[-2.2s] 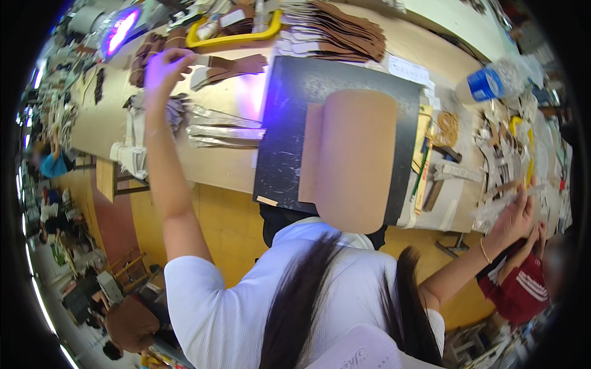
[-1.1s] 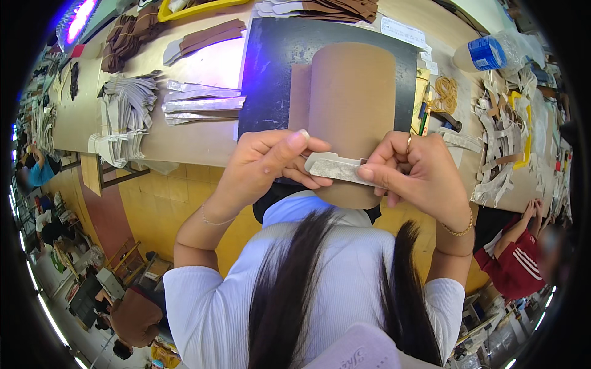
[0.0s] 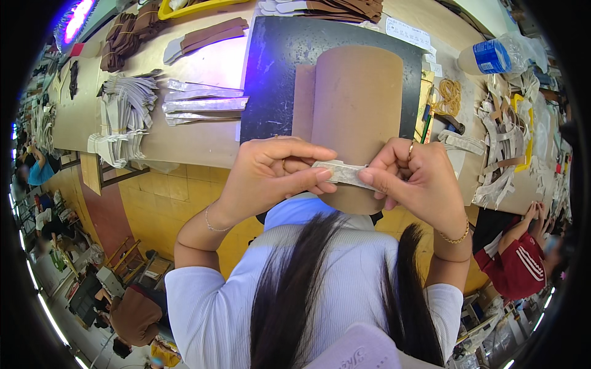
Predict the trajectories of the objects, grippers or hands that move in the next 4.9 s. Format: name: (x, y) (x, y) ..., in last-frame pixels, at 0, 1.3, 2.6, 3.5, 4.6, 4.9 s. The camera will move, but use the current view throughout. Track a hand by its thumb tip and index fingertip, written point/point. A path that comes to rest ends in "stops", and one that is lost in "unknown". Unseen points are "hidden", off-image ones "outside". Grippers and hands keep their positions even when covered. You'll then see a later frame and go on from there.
brown leather strap with white tab: hidden (367, 172) (341, 168) (333, 162) (342, 153) (342, 149)
whitish lining strip: (358, 176) (364, 179) (345, 176) (337, 172) (347, 164) (344, 158)
left hand: (320, 174)/(329, 153) (311, 163)/(311, 135) (286, 150)/(282, 119) (288, 148)/(278, 110) (294, 157)/(281, 126) (290, 148)/(291, 123)
right hand: (363, 174)/(378, 178) (377, 182)/(394, 184) (389, 170)/(387, 176) (380, 167)/(373, 171) (367, 229)/(392, 156) (414, 161)/(420, 129)

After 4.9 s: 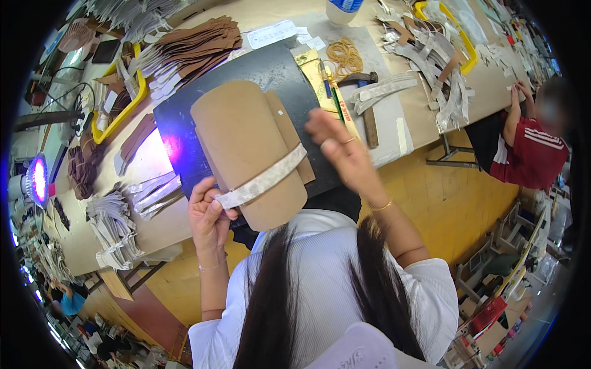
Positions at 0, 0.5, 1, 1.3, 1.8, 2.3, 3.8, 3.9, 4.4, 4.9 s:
brown leather strap with white tab: (265, 173) (189, 184) (148, 175) stops
whitish lining strip: (267, 180) (187, 191) hidden hidden hidden hidden hidden hidden hidden hidden
brown leather strap with white tab: hidden (135, 141) (135, 141) (137, 140) (99, 131) (282, 178) (274, 176) stops
whitish lining strip: hidden hidden hidden hidden (416, 56) (314, 158) (261, 191) (265, 190) stops
left hand: (216, 200)/(210, 180) (137, 206)/(138, 197) (120, 177)/(115, 174) (126, 164)/(121, 167) (91, 178)/(85, 158) (229, 190)/(234, 180) (231, 201)/(232, 187) (231, 200)/(232, 188) (229, 197)/(233, 184) (230, 197)/(220, 182)
right hand: (325, 144)/(320, 110) (386, 94)/(378, 83) (394, 91)/(392, 87) (426, 88)/(423, 83) (414, 68)/(412, 52) (325, 150)/(328, 144) (266, 191)/(277, 179) (270, 191)/(279, 179) (271, 187)/(282, 176) (272, 185)/(291, 176)

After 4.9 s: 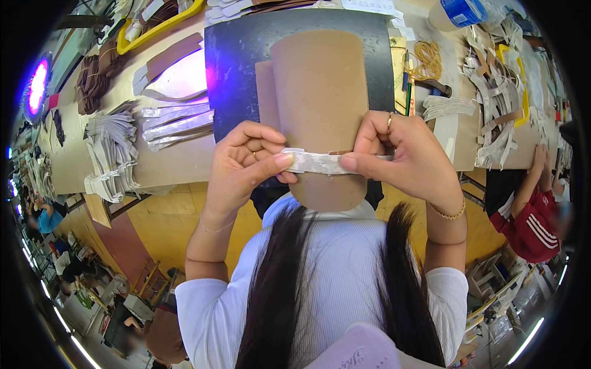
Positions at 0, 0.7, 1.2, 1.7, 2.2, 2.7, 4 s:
brown leather strap with white tab: (342, 153) (336, 152) (328, 156) (327, 157) (330, 156) (333, 148) (210, 129)
whitish lining strip: (336, 164) (335, 164) (333, 166) (324, 167) (319, 167) (322, 158) (207, 132)
left hand: (285, 157)/(276, 135) (257, 156)/(251, 129) (264, 152)/(257, 128) (262, 152)/(254, 125) (260, 150)/(248, 123) (262, 158)/(256, 129) (145, 137)/(146, 127)
right hand: (347, 163)/(368, 160) (377, 171)/(383, 166) (361, 163)/(374, 162) (368, 148)/(362, 152) (364, 151)/(357, 150) (418, 126)/(417, 106) (438, 118)/(442, 111)

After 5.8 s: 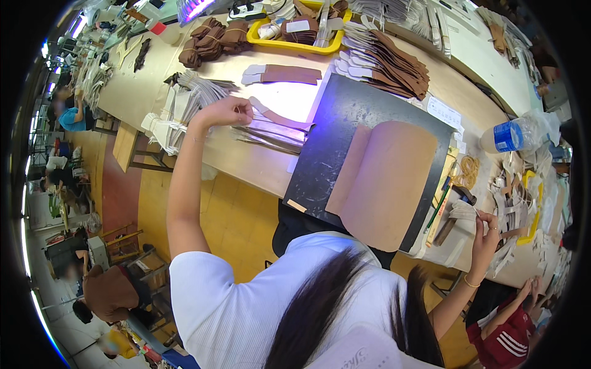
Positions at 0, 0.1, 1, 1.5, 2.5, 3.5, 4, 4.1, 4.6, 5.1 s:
brown leather strap with white tab: (281, 119) (281, 119) (269, 87) (279, 112) (286, 80) hidden hidden hidden hidden hidden
whitish lining strip: hidden hidden (269, 92) (279, 109) (286, 76) hidden hidden hidden hidden hidden
brown leather strap with white tab: (284, 74) (284, 74) (284, 74) (284, 74) (284, 74) (284, 74) (288, 70) (288, 70) (290, 68) (424, 197)
left hand: (249, 119)/(252, 117) (248, 119)/(252, 114) (228, 87)/(235, 77) (248, 109)/(250, 105) (262, 80)/(270, 76) (285, 124)/(291, 108) (266, 79)/(264, 69) (262, 76)/(259, 68) (279, 66)/(277, 59) (374, 173)/(377, 160)
right hand: (481, 220)/(482, 218) (481, 220)/(483, 217) (481, 215)/(482, 211) (482, 219)/(484, 216) (484, 212)/(485, 210) (482, 211)/(483, 210) (486, 214)/(487, 213) (485, 215)/(486, 214) (491, 212)/(495, 209) (498, 203)/(506, 189)

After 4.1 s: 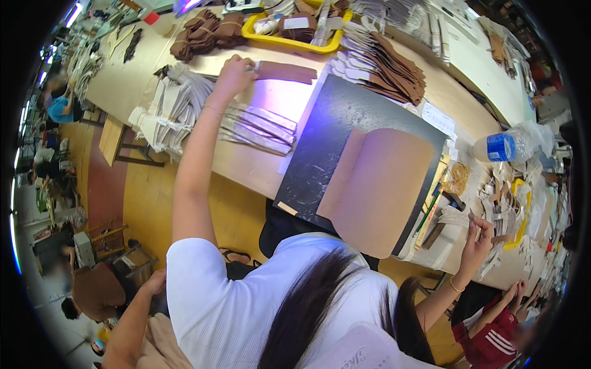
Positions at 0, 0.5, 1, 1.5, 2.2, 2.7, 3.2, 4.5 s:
brown leather strap with white tab: (282, 71) (287, 71) (414, 210) (394, 208) (392, 215) (391, 207) stops
whitish lining strip: hidden (476, 228) (482, 229) (456, 187) (400, 208) (400, 222) (394, 225) (390, 224)
left hand: (255, 75)/(252, 67) (274, 68)/(272, 60) (369, 185)/(372, 171) (358, 191)/(362, 180) stops
right hand: (474, 223)/(475, 222) (480, 221)/(484, 218) (489, 214)/(497, 201) (462, 202)/(461, 192) (425, 217)/(425, 210) (416, 227)/(416, 218) (412, 230)/(411, 221) (407, 228)/(405, 219)

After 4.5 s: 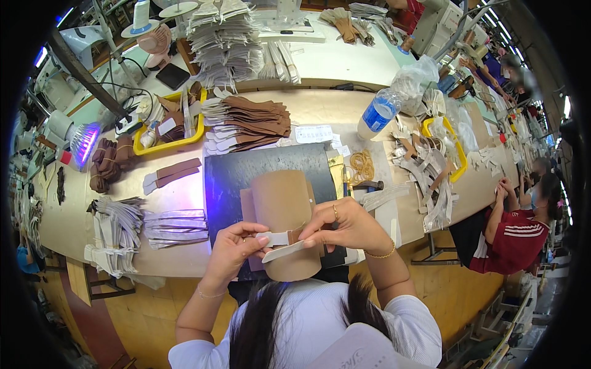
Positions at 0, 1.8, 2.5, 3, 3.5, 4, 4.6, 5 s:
left hand: (263, 237)/(266, 229) (265, 250)/(269, 236) (263, 245)/(268, 234) (263, 243)/(257, 226) (261, 243)/(250, 223) (244, 243)/(233, 223) stops
right hand: (307, 244)/(303, 237) (301, 239)/(309, 238) (301, 239)/(304, 233) (302, 239)/(306, 228) (301, 239)/(308, 228) (316, 241)/(320, 224) (313, 236)/(320, 228) (318, 238)/(328, 235)

